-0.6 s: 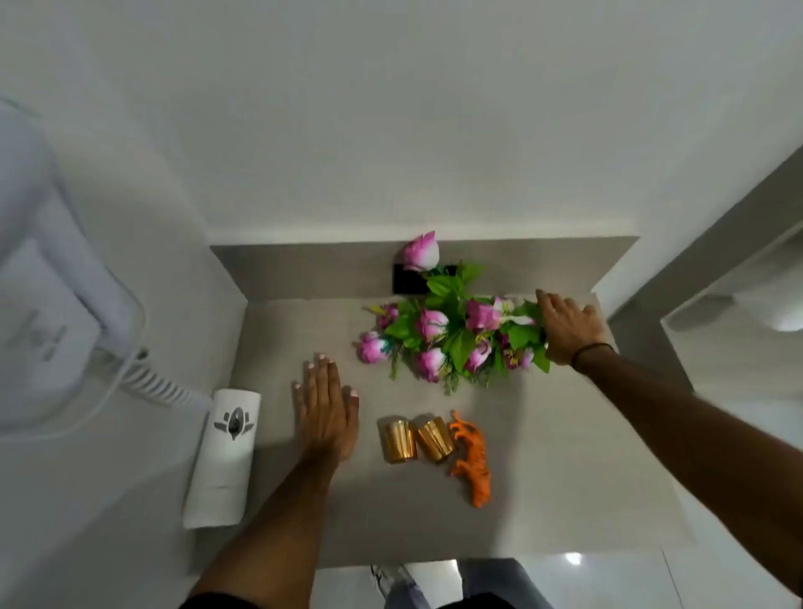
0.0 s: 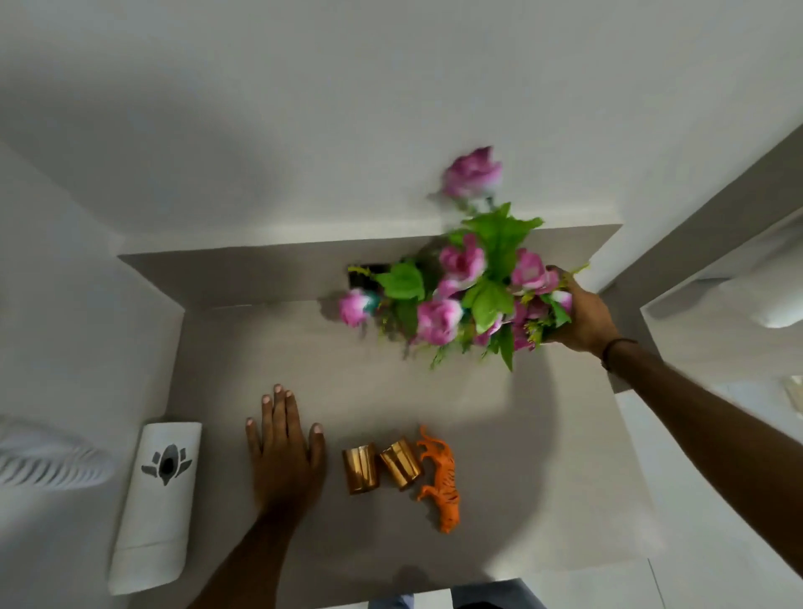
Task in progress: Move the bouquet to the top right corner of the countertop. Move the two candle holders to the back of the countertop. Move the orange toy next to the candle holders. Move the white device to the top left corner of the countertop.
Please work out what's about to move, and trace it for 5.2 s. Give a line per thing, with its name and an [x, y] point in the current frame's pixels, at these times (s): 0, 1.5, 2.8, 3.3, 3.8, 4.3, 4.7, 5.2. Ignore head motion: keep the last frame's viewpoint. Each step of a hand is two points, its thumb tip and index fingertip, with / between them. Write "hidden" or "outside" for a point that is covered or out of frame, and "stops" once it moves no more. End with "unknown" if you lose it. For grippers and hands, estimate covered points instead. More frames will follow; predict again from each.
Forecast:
pink flower bouquet in white pot: [474, 279] [573, 268] stops
gold candle holder: [360, 467] [346, 380] [355, 343] stops
gold candle holder: [400, 463] [404, 368] [407, 339] stops
orange toy tiger: [442, 481] [442, 481] [474, 316] [472, 326] stops
white air freshener dispenser: [157, 505] [157, 505] [157, 505] [155, 502] [216, 451] [229, 399] [190, 329] [169, 303]
left hand: [314, 428]/[287, 396] [360, 399]/[344, 380] [358, 426]/[335, 390] [208, 470]/[151, 451] [249, 448]/[187, 450] [252, 440]/[207, 421] [216, 362]/[193, 353] [209, 344]/[196, 350]
right hand: [535, 343]/[550, 280] [390, 378]/[409, 362] [470, 304]/[484, 314] [368, 464]/[388, 411] [366, 465]/[386, 412] [312, 437]/[298, 407] [241, 354]/[223, 329] [234, 341]/[224, 322]

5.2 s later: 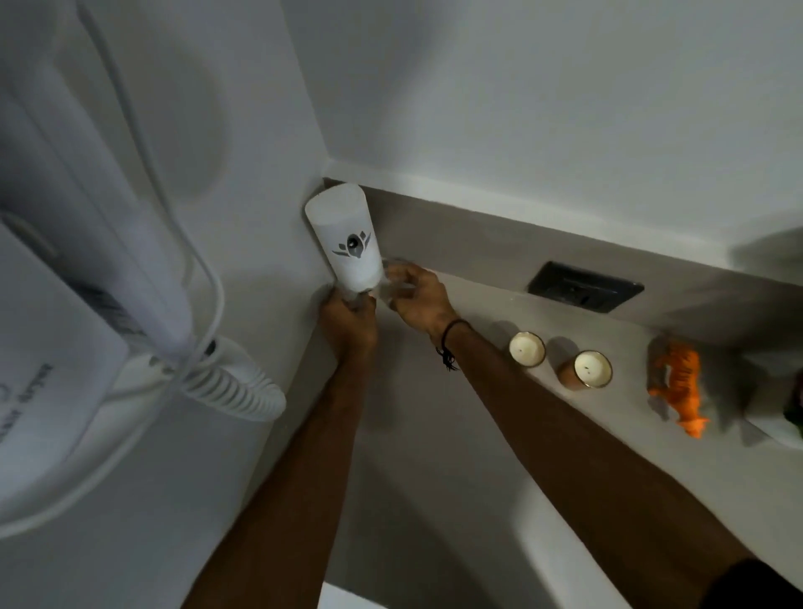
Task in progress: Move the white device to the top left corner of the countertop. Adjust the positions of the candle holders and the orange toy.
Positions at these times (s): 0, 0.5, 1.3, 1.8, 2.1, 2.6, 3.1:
pink flower bouquet in white pot: [780, 409] [780, 409] [780, 409] [780, 409] [780, 409] [780, 409] outside
gold candle holder: [524, 350] [524, 350] [511, 301] stops
gold candle holder: [586, 370] [586, 370] [588, 321] [580, 319] stops
orange toy tiger: [683, 388] [683, 388] [683, 388] [669, 368] [660, 363] [654, 375] [654, 375]
left hand: [368, 294]/[352, 295] [521, 393]/[496, 351] [536, 324]/[509, 296] [542, 430]/[507, 376] [538, 430]/[506, 377] [539, 431]/[507, 376] [547, 436]/[517, 381]
right hand: [395, 301]/[389, 277] [553, 400]/[592, 388] [587, 338]/[614, 334] [688, 381]/[704, 381] [698, 359]/[694, 374] [760, 465]/[792, 493] [779, 432]/outside

